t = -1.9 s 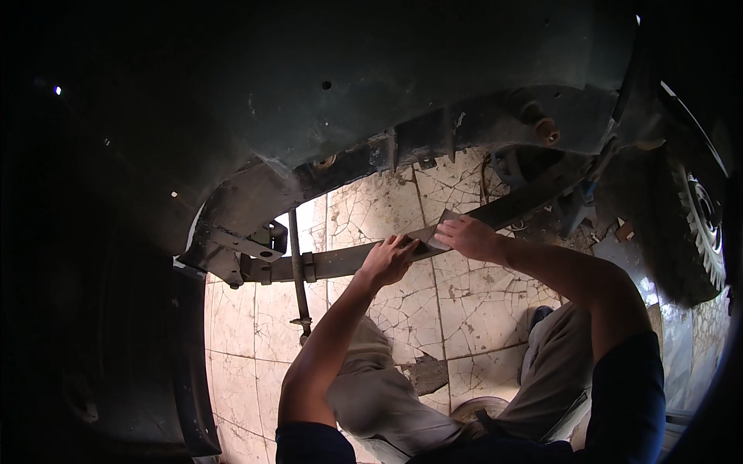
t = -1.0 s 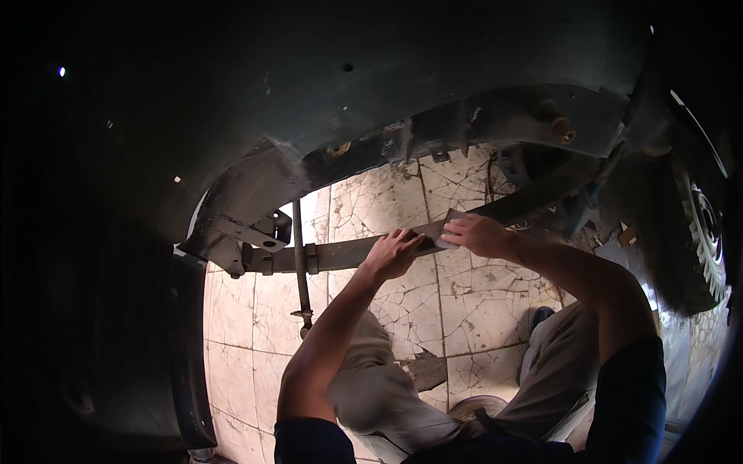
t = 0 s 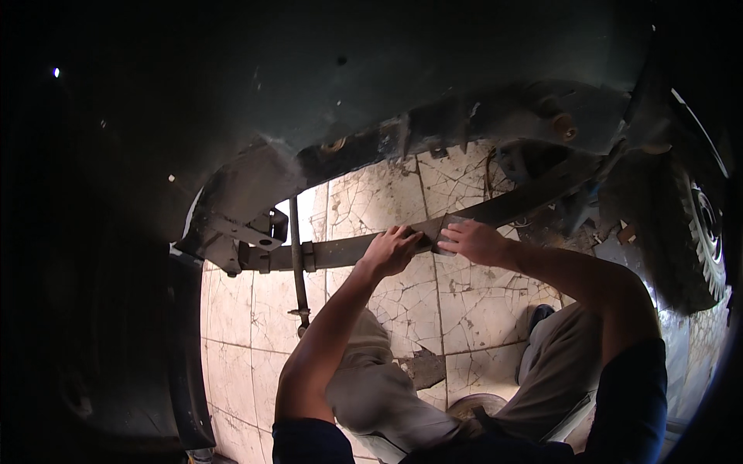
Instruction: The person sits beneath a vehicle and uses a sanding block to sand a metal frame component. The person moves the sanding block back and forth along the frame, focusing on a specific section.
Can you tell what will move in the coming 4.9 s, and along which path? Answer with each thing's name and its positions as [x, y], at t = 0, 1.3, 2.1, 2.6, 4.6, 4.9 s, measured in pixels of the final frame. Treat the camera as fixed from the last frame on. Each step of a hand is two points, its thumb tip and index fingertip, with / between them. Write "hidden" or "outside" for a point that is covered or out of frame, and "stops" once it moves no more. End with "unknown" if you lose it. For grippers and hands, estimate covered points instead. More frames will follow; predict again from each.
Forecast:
gray sandpaper piece: [449, 232] [460, 218] [449, 229] [446, 228] [453, 229] [455, 223]

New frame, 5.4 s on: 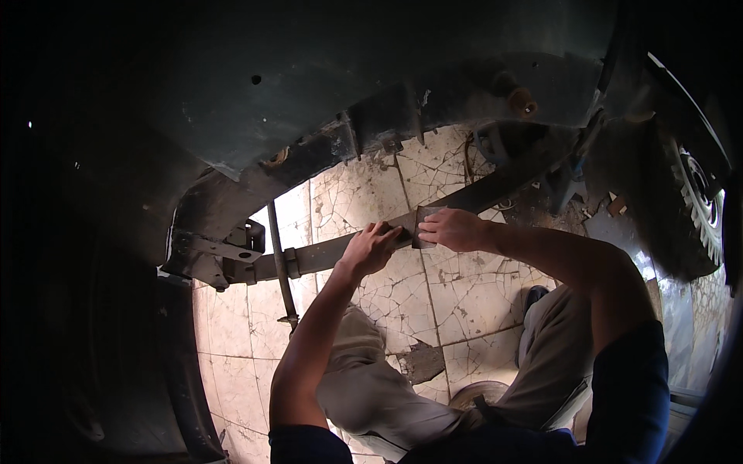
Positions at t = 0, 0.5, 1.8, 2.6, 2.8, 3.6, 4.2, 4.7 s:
gray sandpaper piece: [427, 223] [428, 214] [425, 212] [441, 196] [432, 201] [435, 192] [441, 188] [442, 214]
left hand: [392, 251]/[401, 227] [395, 251]/[403, 225] [392, 250]/[400, 227] [386, 250]/[397, 227] [387, 249]/[397, 227] [386, 250]/[397, 228] [394, 243]/[402, 232] [424, 253]/[430, 245]
right hand: [437, 237]/[425, 232] [441, 231]/[427, 225] [437, 225]/[424, 217] [442, 215]/[441, 210] [435, 217]/[435, 211] [437, 213]/[437, 206] [454, 196]/[443, 191] [448, 233]/[430, 225]

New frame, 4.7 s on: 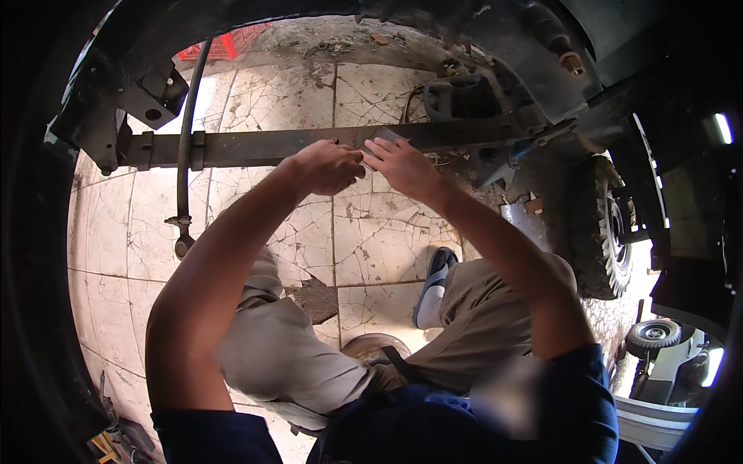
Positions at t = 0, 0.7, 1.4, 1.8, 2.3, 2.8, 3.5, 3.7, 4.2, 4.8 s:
gray sandpaper piece: [382, 143] [386, 144] [382, 140] [376, 147] [375, 135] [358, 137] [381, 137] [370, 145] [370, 139] [374, 138]
left hand: [351, 177]/[360, 170] [337, 176]/[349, 159] [330, 167]/[339, 152] [329, 167]/[339, 153] [330, 172]/[341, 154] [330, 168]/[337, 153] [324, 165]/[337, 144] [318, 166]/[330, 142] [326, 163]/[333, 143] [321, 165]/[328, 148]
right hand: [381, 164]/[364, 150] [367, 162]/[368, 142] [366, 162]/[368, 142] [365, 164]/[367, 143] [376, 159]/[366, 142] [360, 160]/[348, 146] [383, 159]/[369, 146] [375, 166]/[362, 154] [373, 162]/[359, 148] [375, 157]/[363, 147]

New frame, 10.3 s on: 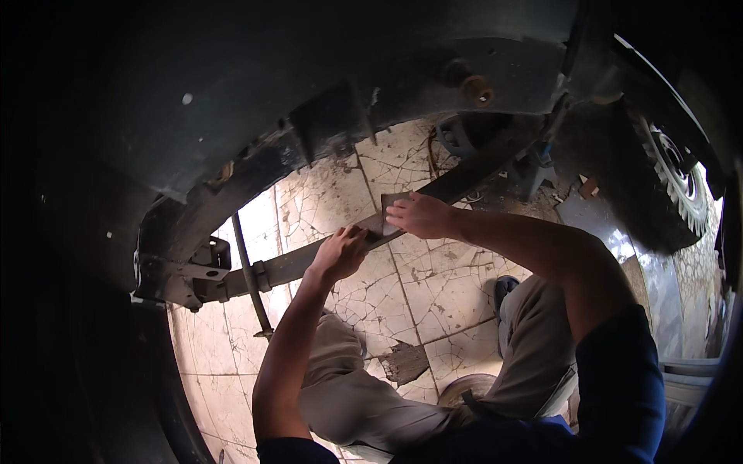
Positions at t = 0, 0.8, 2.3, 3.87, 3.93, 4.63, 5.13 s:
right hand: [405, 227]/[395, 218] [407, 229]/[393, 223] [416, 220]/[398, 210] [408, 241]/[402, 236] [410, 234]/[402, 229] [404, 231]/[394, 225] [414, 231]/[397, 223]

